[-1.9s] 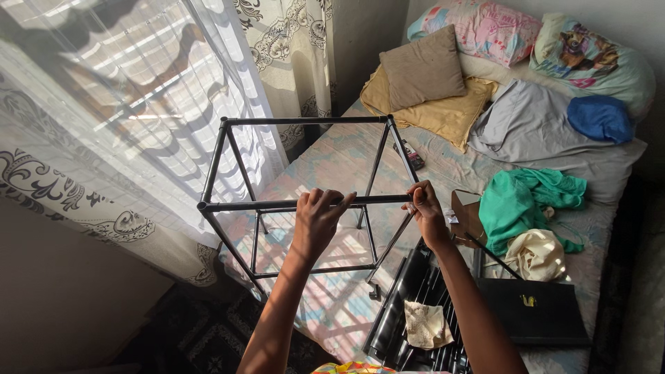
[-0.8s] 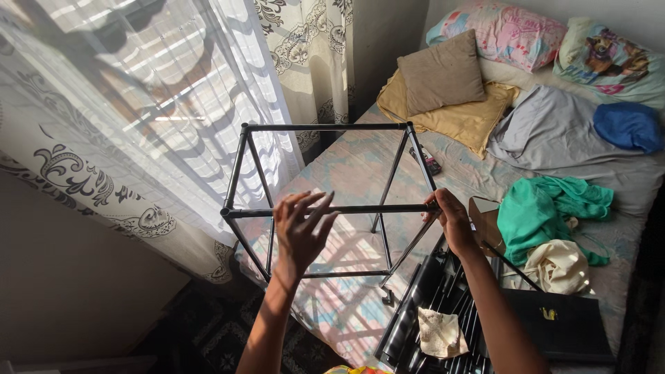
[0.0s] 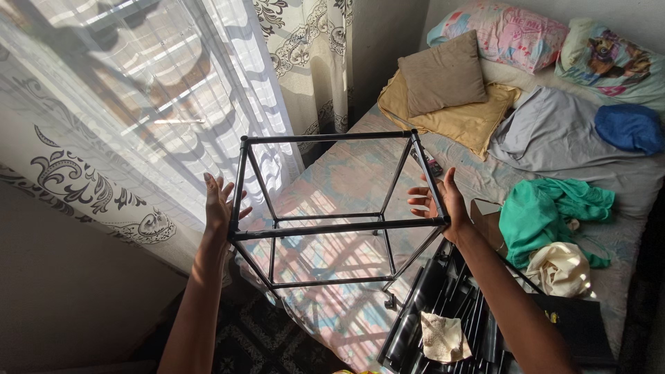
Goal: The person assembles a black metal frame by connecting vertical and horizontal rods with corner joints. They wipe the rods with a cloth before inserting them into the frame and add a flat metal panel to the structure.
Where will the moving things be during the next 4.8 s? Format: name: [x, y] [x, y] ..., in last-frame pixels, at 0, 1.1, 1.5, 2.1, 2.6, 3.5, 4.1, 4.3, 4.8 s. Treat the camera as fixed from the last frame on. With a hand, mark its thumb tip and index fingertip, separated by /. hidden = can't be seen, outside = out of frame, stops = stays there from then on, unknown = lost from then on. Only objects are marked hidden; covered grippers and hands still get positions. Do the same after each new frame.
black metal rack frame: [335, 211] [334, 194] [336, 203] [336, 182] stops
plain black shelf panel: [416, 312] [416, 312] [416, 312] [416, 312] [416, 312] [416, 312] [402, 281] [415, 291] [404, 298]
small off-white wiping cloth: [445, 338] [445, 338] [445, 338] [445, 338] [445, 338] [430, 305] [435, 312] stops
left hand: [208, 179]/[219, 178] [196, 187]/[203, 170] [270, 224]/[247, 199] [332, 285]/[324, 266] outside outside outside outside [420, 329]/[408, 319]
right hand: [456, 169]/[421, 177] [433, 144]/[428, 139] [442, 180]/[451, 154] [452, 261]/[461, 241] outside [422, 299]/[420, 300] [385, 298]/[396, 300] [420, 301]/[418, 307] outside/[428, 373]

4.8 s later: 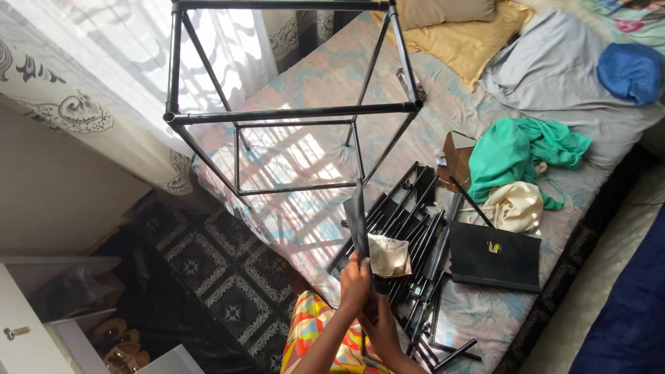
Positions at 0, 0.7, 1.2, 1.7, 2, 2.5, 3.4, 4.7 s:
plain black shelf panel: [359, 234] [358, 268] [344, 254] [293, 242] [281, 249] [322, 267] [351, 297] [392, 326]
small off-white wiping cloth: [389, 256] [389, 256] [389, 256] [389, 256] [389, 256] [389, 256] [342, 253] [361, 242]
long black metal rod: hidden hidden hidden [363, 311] [484, 298] [450, 227] [436, 239] [436, 239]
left hand: [367, 262]/[359, 253] [332, 258]/[332, 265] [323, 257]/[329, 254] [264, 252]/[269, 249] [265, 257]/[267, 251] [310, 258]/[322, 260] [322, 262]/[341, 260] [365, 328]/[376, 288]
right hand: [357, 313]/[365, 300] [397, 344]/[397, 340] [363, 323]/[366, 337] [441, 346]/[453, 367] [519, 317]/[520, 334] [436, 272]/[448, 272] [342, 286]/[337, 268] [358, 236]/[359, 243]

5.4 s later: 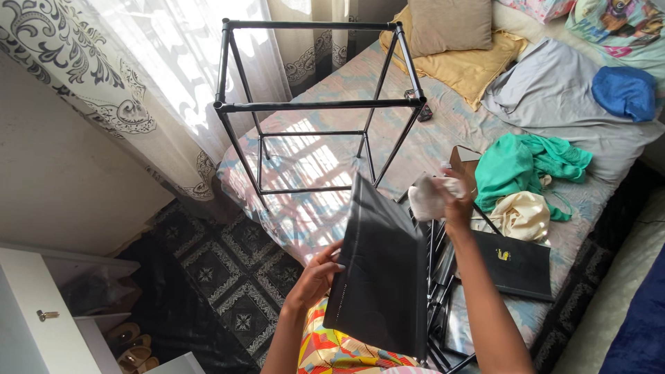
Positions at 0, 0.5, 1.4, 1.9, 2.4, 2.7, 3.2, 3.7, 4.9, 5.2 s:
plain black shelf panel: [380, 270] [351, 244] [372, 255] [385, 237] [374, 280] [373, 275] [346, 266] [353, 249] [363, 249] [388, 241]
small off-white wiping cloth: [431, 196] [406, 286] [418, 206] [349, 243] [366, 238] [374, 236] [394, 186] stops
left hand: [342, 268]/[350, 240] [319, 272]/[324, 252] [320, 232]/[336, 215] [313, 250]/[332, 242] [310, 242]/[323, 220] [305, 247]/[318, 226] [289, 255]/[305, 233] [281, 261]/[281, 247] [299, 240]/[295, 237] [317, 258]/[315, 261]
right hand: [436, 184]/[443, 175] [392, 267]/[401, 255] [412, 198]/[410, 184] [327, 278]/[325, 250] [353, 240]/[347, 225] [386, 230]/[385, 215] [374, 249]/[359, 255] [388, 252]/[385, 246] [408, 257]/[409, 258] [418, 263]/[421, 263]

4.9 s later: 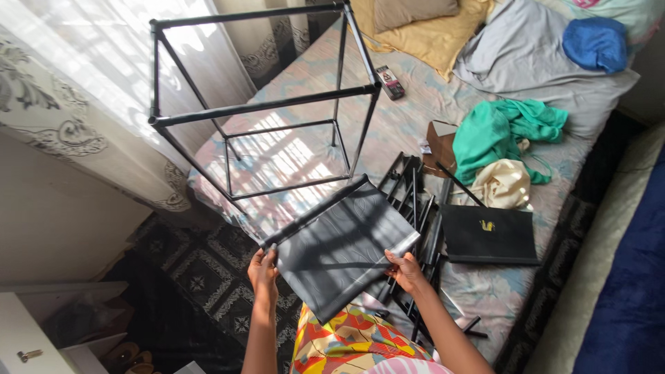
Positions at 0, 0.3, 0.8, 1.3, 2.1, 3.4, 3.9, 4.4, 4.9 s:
plain black shelf panel: [341, 247] [365, 238] [369, 247] [363, 247] [419, 161] [414, 172] stops
small off-white wiping cloth: [362, 181] [362, 181] [362, 181] [362, 181] [362, 181] [353, 204] [351, 206] [344, 211] [325, 252]
left hand: [273, 248]/[269, 245] [294, 263]/[295, 265] [303, 299]/[299, 297] [294, 309]/[289, 315] [291, 302]/[290, 305] [308, 280]/[307, 279] [311, 274]/[310, 275] [317, 262]/[319, 260] [302, 252]/[312, 248]
right hand: [386, 250]/[388, 250] [397, 253]/[401, 252] [392, 259]/[393, 259] [390, 240]/[394, 245] [425, 136]/[430, 136] [362, 219]/[382, 212] [355, 219]/[369, 214] [353, 213]/[352, 218] [327, 254]/[320, 250]

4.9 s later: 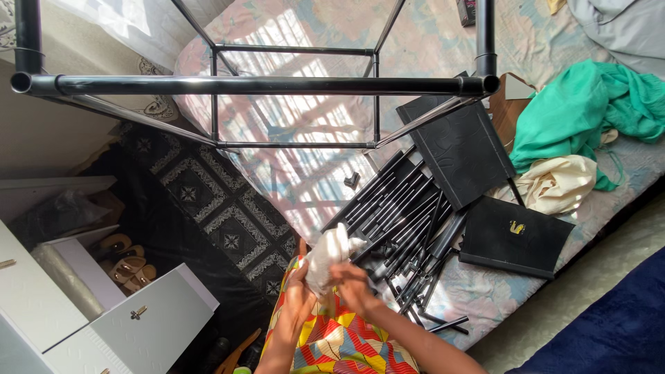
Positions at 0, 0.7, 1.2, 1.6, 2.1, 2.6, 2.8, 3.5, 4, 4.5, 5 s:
small off-white wiping cloth: [331, 258] [296, 275] [303, 263] [318, 291] outside outside outside [308, 347] [330, 337] [338, 329] [312, 296]
short black metal rod: hidden [394, 214] [389, 215] [372, 253] [338, 279] [335, 350] [336, 357] [341, 335] [345, 251] [358, 242] [370, 243]
left hand: [303, 260]/[317, 253] [268, 271]/[283, 266] [289, 270]/[302, 267] [312, 301]/[321, 279] [310, 357]/[329, 343] [293, 311]/[304, 295] [285, 321]/[295, 301] [289, 302]/[306, 291] [330, 303]/[342, 294] [337, 301]/[344, 288] [300, 300]/[310, 286]
right hand: [334, 275]/[327, 269] [375, 206]/[393, 204] [382, 209]/[383, 215] [395, 237]/[387, 241] [342, 321]/[342, 288] [330, 369]/outside [328, 368]/outside [340, 352]/outside [340, 323]/[334, 312] [351, 258]/[343, 262] [365, 245]/[367, 243]

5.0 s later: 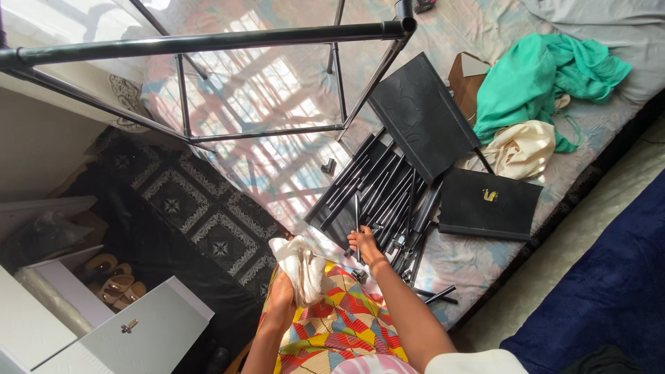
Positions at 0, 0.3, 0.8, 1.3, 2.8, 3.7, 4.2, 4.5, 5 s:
black metal rack frame: [237, 54] [237, 54] [237, 54] [237, 54] [237, 54] [237, 54] [237, 54] [237, 54] [269, 111]
small off-white wiping cloth: [301, 267] [296, 268] [296, 275] [297, 273] [315, 305] [152, 220] [100, 176] [97, 171] [155, 189]
long black metal rod: hidden [380, 211] [366, 228] [305, 283] [344, 205] outside outside outside outside
left hand: [290, 273]/[300, 261] [278, 274]/[293, 264] [284, 277]/[298, 270] [286, 277]/[301, 269] [307, 305]/[315, 286] [146, 216]/[159, 209] [110, 165]/[70, 147] [99, 160]/[48, 116] [122, 141]/[108, 120]
right hand: [350, 224]/[352, 223] [357, 229]/[374, 233] [346, 235]/[351, 236] [331, 327]/[330, 309] [307, 298]/[307, 275] [10, 148]/[17, 133] outside outside outside

